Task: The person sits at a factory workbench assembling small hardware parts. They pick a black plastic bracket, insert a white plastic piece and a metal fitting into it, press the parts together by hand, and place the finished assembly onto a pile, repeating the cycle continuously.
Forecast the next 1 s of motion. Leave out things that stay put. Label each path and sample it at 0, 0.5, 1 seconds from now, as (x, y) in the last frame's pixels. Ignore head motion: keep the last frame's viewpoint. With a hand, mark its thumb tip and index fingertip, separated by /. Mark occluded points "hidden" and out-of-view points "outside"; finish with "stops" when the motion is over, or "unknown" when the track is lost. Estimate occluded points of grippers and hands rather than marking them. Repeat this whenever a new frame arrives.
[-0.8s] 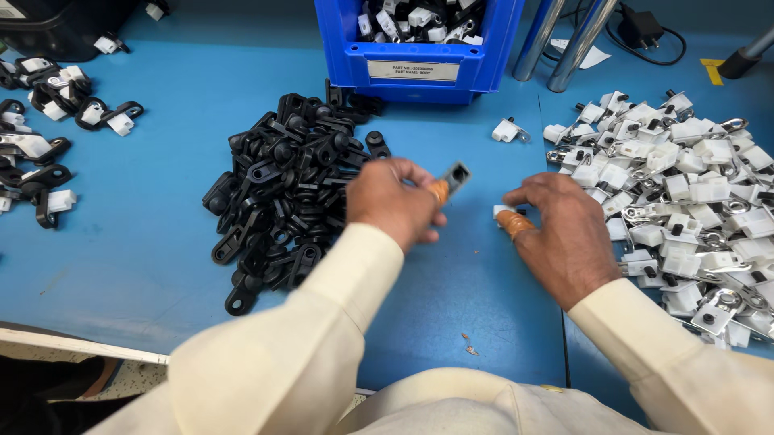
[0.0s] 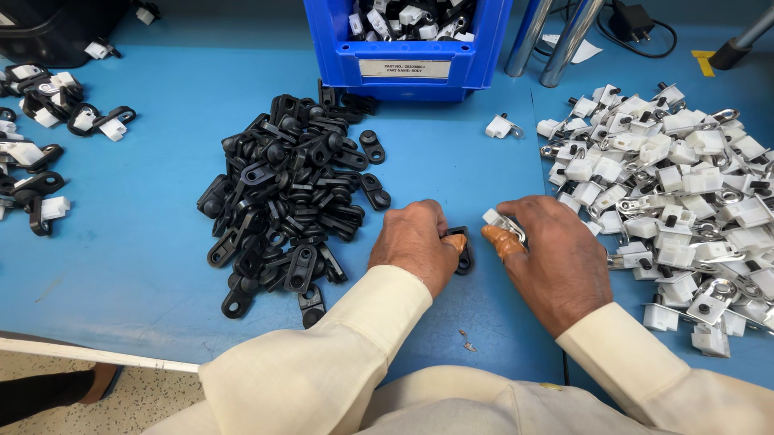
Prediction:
black plastic bracket: (460, 249) (462, 250) (478, 245)
right hand: (496, 236)/(504, 209) (510, 237)/(508, 205) (512, 232)/(514, 209)

